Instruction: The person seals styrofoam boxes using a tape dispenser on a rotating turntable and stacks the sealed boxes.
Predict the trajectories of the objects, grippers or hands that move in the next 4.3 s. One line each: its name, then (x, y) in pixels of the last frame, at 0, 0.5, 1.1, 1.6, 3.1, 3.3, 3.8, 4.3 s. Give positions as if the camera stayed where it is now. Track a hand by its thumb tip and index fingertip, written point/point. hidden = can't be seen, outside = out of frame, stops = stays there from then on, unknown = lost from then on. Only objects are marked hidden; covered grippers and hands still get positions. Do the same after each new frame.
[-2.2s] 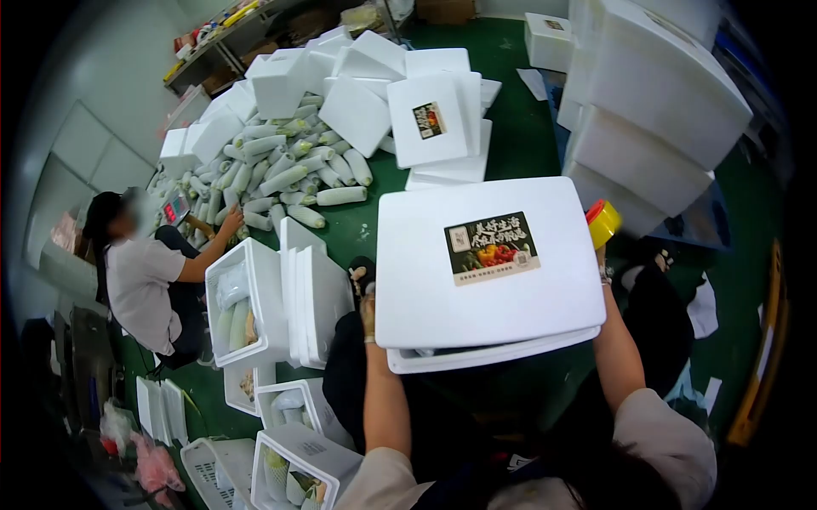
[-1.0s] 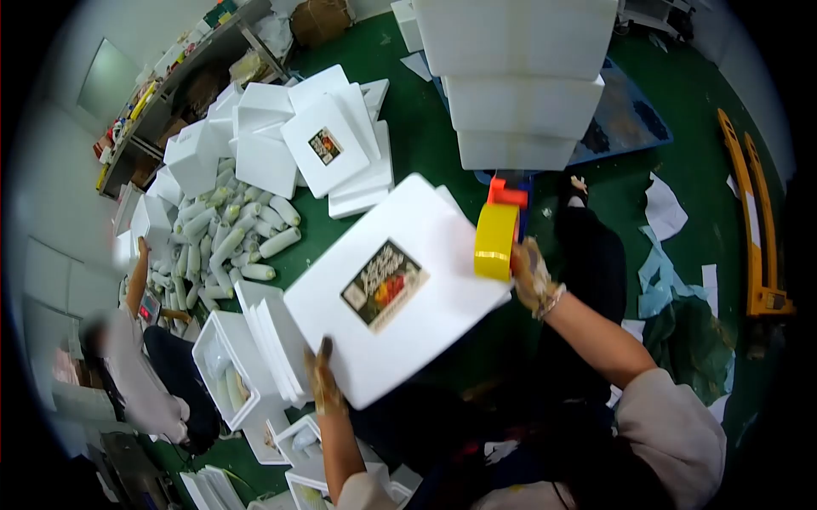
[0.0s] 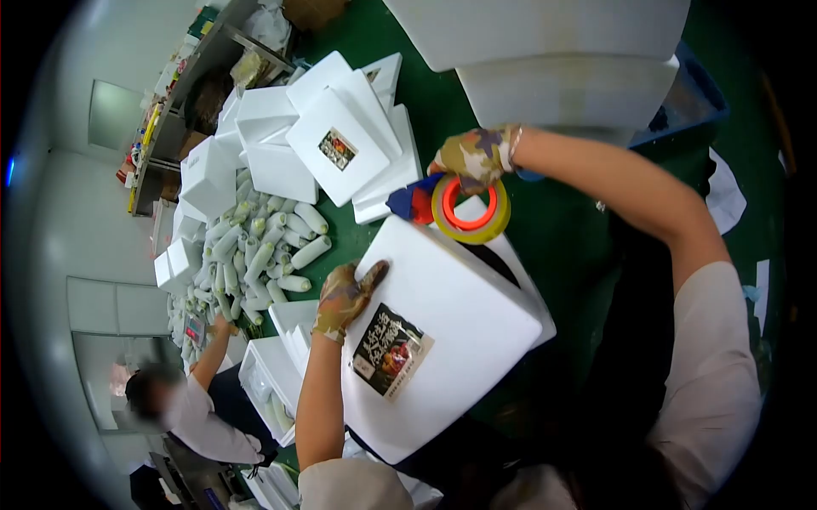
tape dispenser with yellow tape: (460, 207) (563, 271) (457, 223) (624, 341) (624, 405) (555, 430) (464, 298) (455, 283)
white styrofoam box: (431, 342) (431, 346) (422, 348) (433, 365) (429, 379) (426, 383) (387, 393) (399, 338)
labelled styrofoam lid: (424, 338) (424, 341) (412, 362) (421, 369) (409, 374) (405, 377) (380, 385) (393, 330)
round black turntable: (488, 270) (495, 298) (496, 324) (509, 348) (477, 345) stops
left hand: (384, 263)/(364, 266) (374, 260)/(353, 283) (484, 423)/(469, 375) (520, 382)/(485, 329) (444, 338)/(399, 304) (443, 340)/(399, 307) (396, 449)/(368, 434) (424, 408)/(429, 399)
right hand: (468, 193)/(441, 179) (581, 251)/(546, 220) (475, 217)/(453, 188) (644, 329)/(622, 293) (646, 393)/(628, 369) (566, 424)/(556, 412) (505, 292)/(466, 261) (476, 295)/(453, 251)

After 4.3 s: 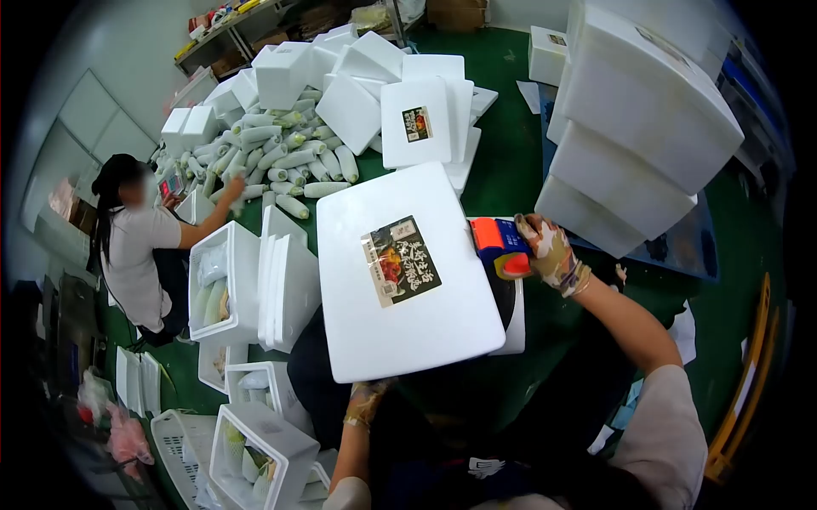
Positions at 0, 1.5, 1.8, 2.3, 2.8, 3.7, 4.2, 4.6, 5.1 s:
tape dispenser with yellow tape: (503, 246) (503, 266) (514, 221) (505, 226) (514, 236) (484, 224) (485, 202) (504, 211) (490, 221)
white styrofoam box: (408, 280) (405, 281) (407, 280) (388, 307) (431, 245) (405, 247) (422, 233) (449, 212) (444, 214)
labelled styrofoam lid: (408, 270) (404, 275) (405, 272) (387, 220) (362, 166) (345, 166) (358, 163) hidden hidden
left hand: (373, 367)/(379, 362) (359, 362)/(371, 353) (366, 364)/(371, 357) (338, 361)/(334, 354) (338, 263)/(316, 216) (415, 160)/(410, 176) (423, 128)/(418, 136) (448, 160)/(451, 166) (463, 158)/(460, 175)
right hand: (511, 264)/(517, 221) (514, 279)/(514, 244) (528, 239)/(536, 189) (528, 232)/(515, 194) (529, 233)/(513, 203) (496, 220)/(490, 202) (494, 197)/(488, 179) (515, 206)/(510, 183) (502, 222)/(502, 200)

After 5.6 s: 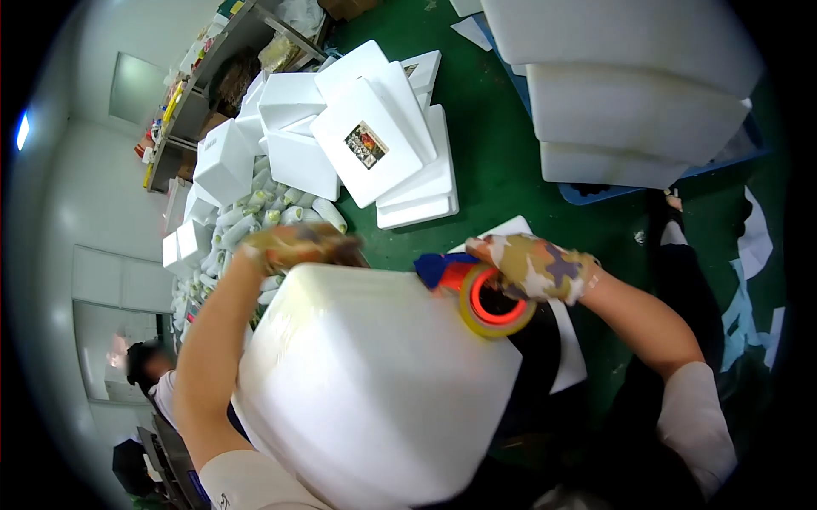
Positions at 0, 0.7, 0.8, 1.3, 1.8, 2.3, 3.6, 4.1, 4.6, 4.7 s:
tape dispenser with yellow tape: (483, 293) (585, 326) (607, 339) (609, 316) (651, 407) (572, 465) (432, 352) (561, 423) (612, 445) (619, 452)
white styrofoam box: (377, 382) (396, 417) (395, 412) (406, 436) (408, 364) (408, 358) (388, 365) (454, 385) (552, 404) (470, 405)
labelled styrofoam lid: hidden hidden hidden outside (455, 364) (438, 337) hidden hidden hidden hidden
round black turntable: (536, 357) (528, 378) (517, 366) (516, 444) (528, 418) (537, 396) (524, 368) (547, 383) (579, 402) (573, 374)
left hand: (352, 246)/(334, 249) (379, 364)/(345, 315) (327, 315)/(295, 283) outside/(560, 453) (426, 242)/(380, 214) (372, 227)/(329, 206) (271, 417)/(272, 395) unknown
right hand: (498, 283)/(470, 245) (610, 315)/(571, 281) (627, 328)/(591, 293) (630, 299)/(599, 265) (676, 391)/(656, 361) (588, 455)/(566, 434) (471, 335)/(438, 290) unknown

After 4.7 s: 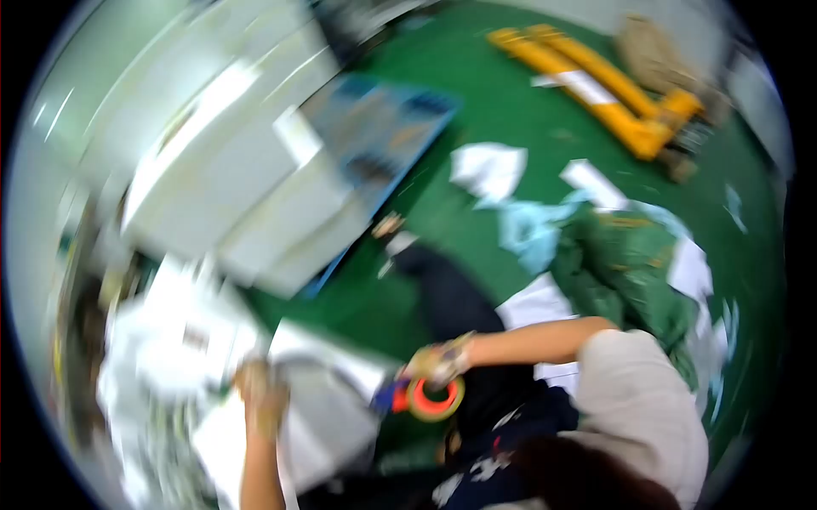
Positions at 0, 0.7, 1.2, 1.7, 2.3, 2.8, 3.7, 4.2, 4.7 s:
tape dispenser with yellow tape: (425, 395) (313, 347) (406, 341) (367, 403) (363, 343) (294, 332) (266, 1) (283, 389) outside
white styrofoam box: (300, 433) (277, 429) (274, 415) (271, 414) (240, 427) (254, 426) (100, 148) outside outside
labelled styrofoam lid: hidden hidden hidden hidden (290, 452) (297, 456) (78, 99) hidden hidden
round black turntable: (319, 379) (352, 401) (341, 433) (322, 439) stops
left hand: (277, 384)/(267, 363) (213, 421)/(184, 413) (248, 356)/(226, 353) (232, 352)/(210, 353) (343, 408)/(337, 400) (302, 497)/(297, 490) (63, 182)/(48, 170) outside unknown
right hand: (434, 388)/(402, 384) (314, 332)/(290, 329) (405, 324)/(373, 328) (368, 391)/(338, 394) (369, 338)/(349, 339) (288, 347)/(276, 338) outside/(240, 10) (271, 384)/(281, 389) outside

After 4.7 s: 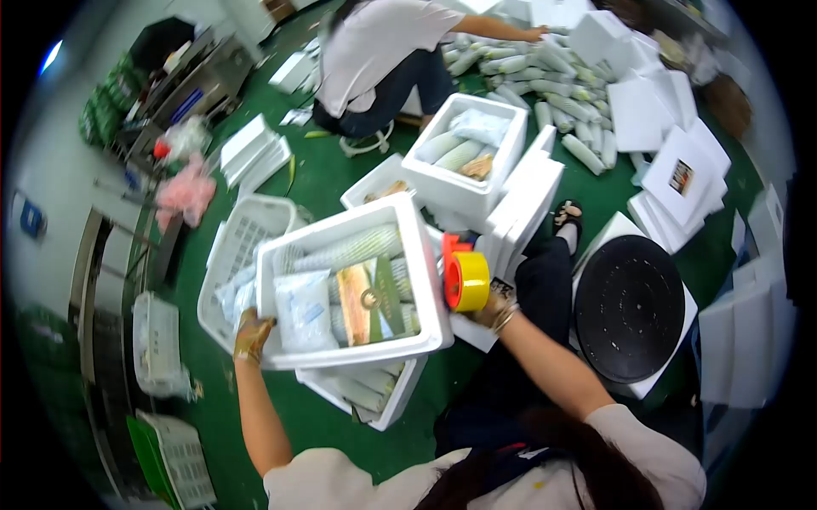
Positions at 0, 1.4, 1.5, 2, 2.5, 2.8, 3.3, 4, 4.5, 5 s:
tape dispenser with yellow tape: (463, 275) (710, 429) (715, 432) (728, 328) (726, 320) (734, 331) (728, 318) (683, 408) (719, 315) (669, 456)
white styrofoam box: (351, 287) (657, 303) (657, 303) (657, 303) (650, 317) (665, 315) (662, 313) (660, 319) (695, 327) (696, 330)
labelled styrofoam lid: (526, 214) (583, 179) (672, 124) (720, 310) (681, 318) (697, 317) (692, 314) (678, 318) (720, 333) (713, 330)
round black turntable: (628, 309) hidden hidden hidden hidden (689, 345) (681, 346) (663, 354) (693, 359) (667, 385)
left hand: (271, 317)/(259, 311) (519, 158)/(517, 137) (592, 150)/(591, 122) (673, 287)/(681, 271) (690, 256)/(679, 227) (721, 272)/(709, 254) (707, 267)/(693, 259) (715, 255)/(689, 241) (669, 401)/(704, 371) (713, 372)/(733, 337)
right hand: (463, 270)/(448, 265) (710, 434)/(715, 412) (718, 432)/(723, 412) (732, 339)/(723, 334) (727, 331)/(718, 334) (736, 339)/(738, 334) (733, 321)/(738, 301) (680, 423)/(699, 408) (724, 329)/(732, 301) (669, 466)/(688, 446)

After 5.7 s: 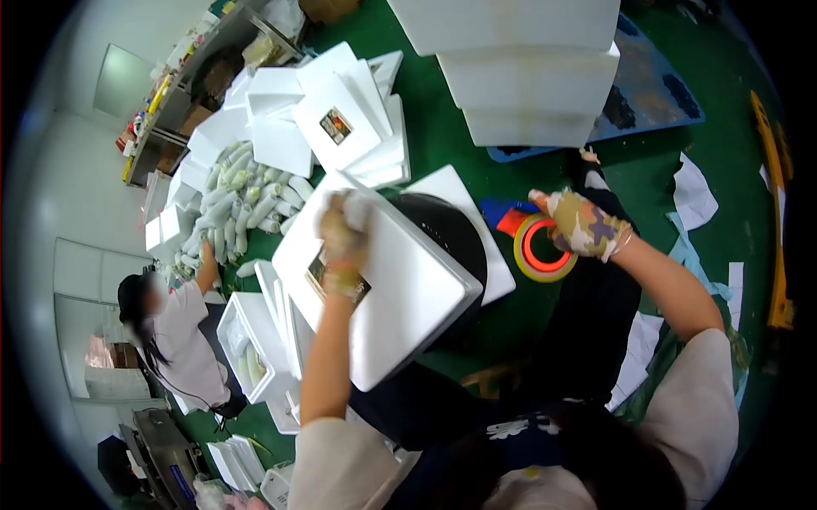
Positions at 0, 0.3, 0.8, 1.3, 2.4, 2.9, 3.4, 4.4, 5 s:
tape dispenser with yellow tape: (534, 238) (560, 324) (482, 394) (399, 188) (546, 227) (400, 216) (423, 222) (440, 214) (437, 242)
white styrofoam box: (389, 283) (400, 282) (392, 288) (352, 286) (389, 278) (350, 292) (358, 311) (352, 249) (343, 255)
labelled styrofoam lid: (370, 280) (383, 273) (377, 279) (347, 281) (374, 279) (346, 286) (338, 268) (274, 216) hidden
left hand: (357, 208)/(341, 199) (400, 218)/(383, 197) (392, 223)/(381, 203) (357, 398)/(332, 388) (483, 323)/(477, 310) (366, 394)/(338, 380) (326, 360)/(345, 344) (344, 147)/(355, 146) (364, 163)/(361, 167)
right hand: (555, 228)/(535, 202) (582, 310)/(565, 284) (472, 370)/(463, 359) (435, 170)/(402, 149) (569, 223)/(563, 190) (427, 216)/(406, 181) (446, 219)/(427, 192) (452, 206)/(442, 184) (460, 237)/(451, 208)

